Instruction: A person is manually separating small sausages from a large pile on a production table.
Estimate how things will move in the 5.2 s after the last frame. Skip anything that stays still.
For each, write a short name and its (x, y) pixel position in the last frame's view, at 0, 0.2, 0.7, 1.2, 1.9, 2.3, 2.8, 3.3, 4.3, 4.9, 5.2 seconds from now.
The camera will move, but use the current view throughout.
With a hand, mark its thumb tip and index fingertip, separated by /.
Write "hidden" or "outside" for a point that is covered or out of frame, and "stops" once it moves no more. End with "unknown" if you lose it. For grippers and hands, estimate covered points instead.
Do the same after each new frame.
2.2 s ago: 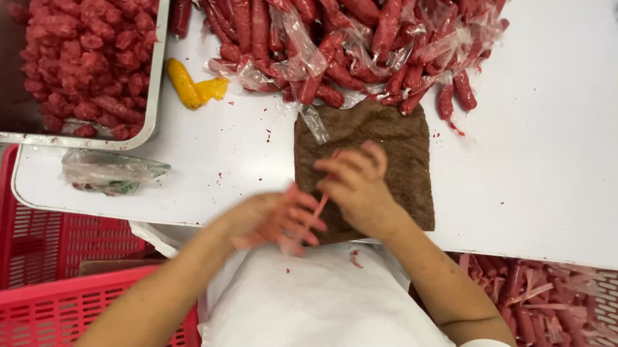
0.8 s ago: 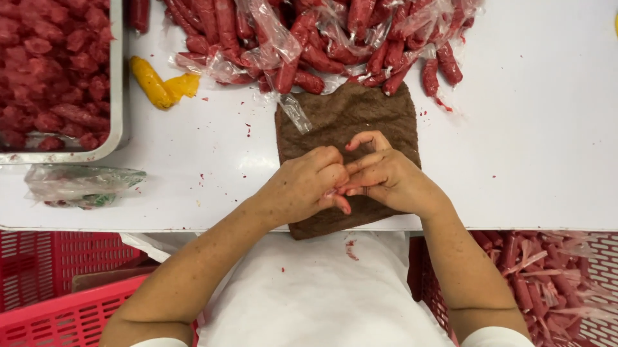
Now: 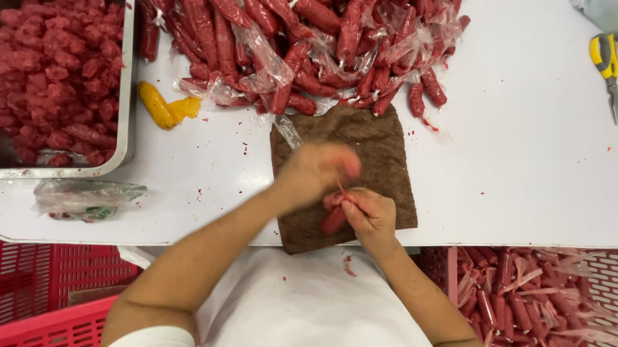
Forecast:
red sausage in clear casing: (335, 218) (417, 226) hidden hidden hidden hidden hidden hidden hidden hidden hidden
red sausage in clear casing: hidden hidden (349, 57) (334, 182) (323, 187) (303, 198) (243, 200) (106, 302) (297, 154) (293, 170) (316, 176)
left hand: (352, 174)/(359, 170) (404, 141)/(409, 130) (350, 89)/(340, 81) (343, 198)/(340, 161) (334, 194)/(328, 192) (320, 207)/(311, 201) (266, 216)/(276, 188) (109, 331)/(162, 300) (298, 138)/(312, 140) (242, 175)/(303, 168) (303, 219)/(299, 230)
right hand: (335, 201)/(330, 201) (424, 198)/(413, 201) (423, 249)/(416, 231) (401, 134)/(379, 145) (356, 182)/(348, 185) (321, 181)/(317, 190) (260, 190)/(254, 180) unknown

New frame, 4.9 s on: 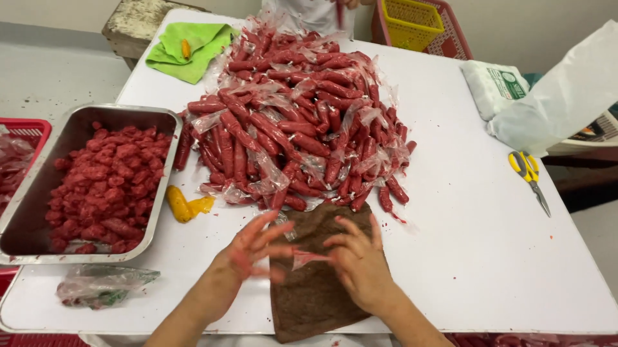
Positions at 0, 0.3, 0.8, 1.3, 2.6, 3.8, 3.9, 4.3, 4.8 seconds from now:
red sausage in clear casing: (290, 256) (308, 263) (315, 290) (309, 289) (330, 299) hidden hidden hidden hidden
red sausage in clear casing: hidden hidden hidden hidden hidden (309, 240) (308, 241) (306, 253) (289, 252)
left hand: (256, 255)/(299, 251) (297, 305)/(293, 317) (321, 276)/(327, 274) (324, 274)/(322, 287) (334, 259)/(336, 259) (315, 250)/(308, 254) (313, 255)/(306, 256) (315, 255)/(306, 255) (301, 263)/(297, 243)
right hand: (331, 260)/(328, 262) (298, 298)/(294, 297) (336, 267)/(336, 267) (332, 266)/(328, 272) (327, 280)/(322, 280) (434, 189)/(438, 183) (452, 222)/(449, 199) (330, 255)/(324, 242) (315, 240)/(306, 243)

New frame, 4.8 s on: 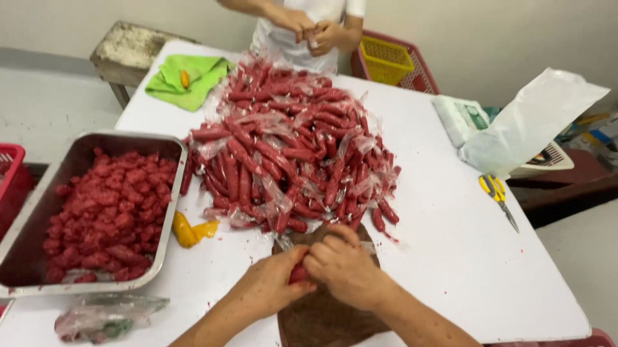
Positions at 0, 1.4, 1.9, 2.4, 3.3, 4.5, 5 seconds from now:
red sausage in clear casing: (299, 273) (245, 280) outside (261, 263) (321, 295) (334, 290) (327, 284)
left hand: (312, 283)/(306, 264) (260, 286)/(267, 278) outside (262, 287)/(255, 238) (297, 296)/(316, 305) (340, 293)/(334, 288) (338, 309)/(327, 295)
right hand: (324, 261)/(316, 264) (266, 260)/(270, 247) (169, 147)/(146, 127) (288, 248)/(289, 265) (320, 305)/(322, 299) (338, 290)/(337, 295) (328, 292)/(328, 286)

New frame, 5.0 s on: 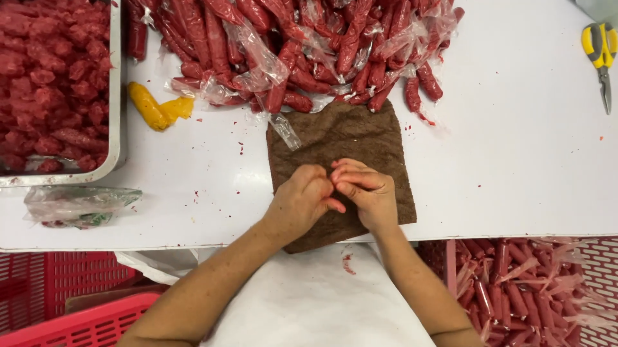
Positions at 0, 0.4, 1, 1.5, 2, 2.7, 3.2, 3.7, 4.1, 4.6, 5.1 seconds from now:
red sausage in clear casing: (333, 179) (339, 171) (485, 250) hidden hidden hidden hidden hidden hidden hidden hidden
red sausage in clear casing: (348, 52) (348, 52) (348, 52) (348, 52) (347, 57) (335, 158) (334, 174) (308, 186) (289, 180) (228, 182) (102, 262)
left hand: (344, 207)/(332, 191) (335, 175)/(338, 161) (312, 20)/(305, 12) (304, 12)/(295, 31) (344, 81)/(331, 64) (331, 170)/(340, 144) (332, 186)/(323, 184) (320, 194)/(302, 203) (305, 204)/(306, 167) (242, 210)/(246, 149) (104, 257)/(124, 255)
right hand: (334, 188)/(334, 181) (329, 175)/(346, 164) (514, 235)/(502, 218) (368, 229)/(359, 208) (339, 227)/(328, 212) (397, 118)/(354, 101) (402, 172)/(422, 105) (319, 191)/(325, 181) (284, 193)/(295, 184) (240, 170)/(244, 170) outside

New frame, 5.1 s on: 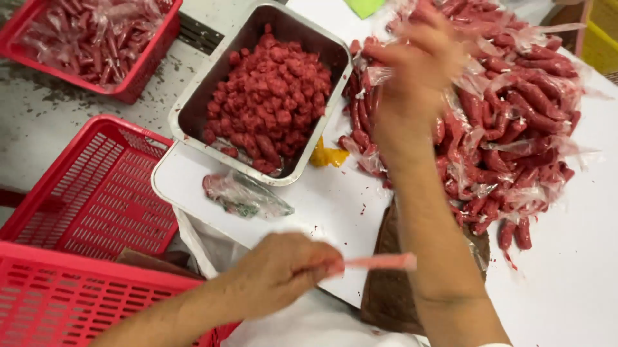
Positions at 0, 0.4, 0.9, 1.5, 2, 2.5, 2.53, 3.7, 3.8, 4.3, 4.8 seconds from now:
red sausage in clear casing: (323, 267) (377, 189) (403, 260) (418, 330) (441, 298) (431, 296) (430, 293) hidden hidden hidden hidden
red sausage in clear casing: (457, 225) (457, 225) (457, 225) (457, 225) (457, 225) (457, 225) (457, 225) (464, 233) (488, 230) (473, 246) (491, 295)
brown cloth: (423, 270) (423, 270) (423, 270) (423, 270) (423, 270) (423, 270) (423, 270) (423, 270) (423, 270) (418, 258) (415, 261)
left hand: (336, 266)/(336, 269) (382, 179)/(393, 179) (399, 249)/(419, 231) (408, 297)/(419, 302) (432, 281)/(429, 285) (433, 302)/(425, 282) (435, 303)/(427, 282) (453, 223)/(451, 215) (468, 233)/(465, 229) (454, 232)/(441, 223) (458, 258)/(459, 237)
right hand: (402, 68)/(392, 59) (367, 201)/(347, 189) (429, 268)/(423, 269) (451, 335)/(448, 334) (452, 298)/(441, 303) (430, 292)/(424, 281) (430, 288)/(426, 278) outside outside (543, 250)/(511, 238) (579, 268)/(544, 275)

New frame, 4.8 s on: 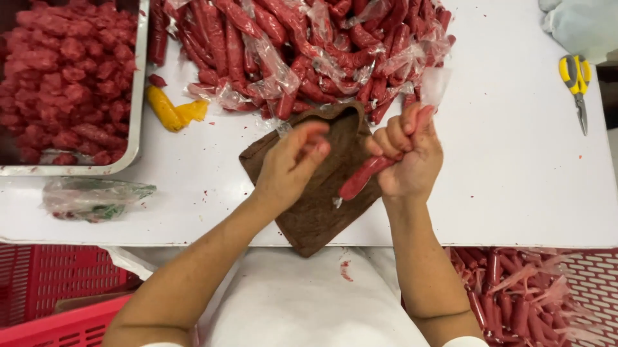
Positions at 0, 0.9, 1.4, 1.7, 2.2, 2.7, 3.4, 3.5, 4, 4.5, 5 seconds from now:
red sausage in clear casing: (365, 175) (318, 186) (317, 165) (308, 179) (287, 185) (251, 192) (130, 228) (128, 242) (233, 133) (299, 169) (312, 182)
left hand: (335, 155)/(333, 133) (276, 52)/(280, 62) (327, 173)/(319, 157) (322, 186)/(317, 179) (306, 198)/(304, 175) (279, 213)/(284, 192) (183, 212)/(204, 225) (182, 181)/(202, 197) (261, 167)/(232, 117) (315, 144)/(321, 142) (300, 218)/(309, 229)
right hand: (433, 107)/(408, 130) (344, 163)/(346, 172) (396, 176)/(475, 147) (331, 186)/(329, 167) (306, 186)/(313, 180) (292, 173)/(297, 168) outside (128, 64)/(53, 21) (311, 149)/(312, 151) (328, 187)/(333, 201) (301, 217)/(296, 214)

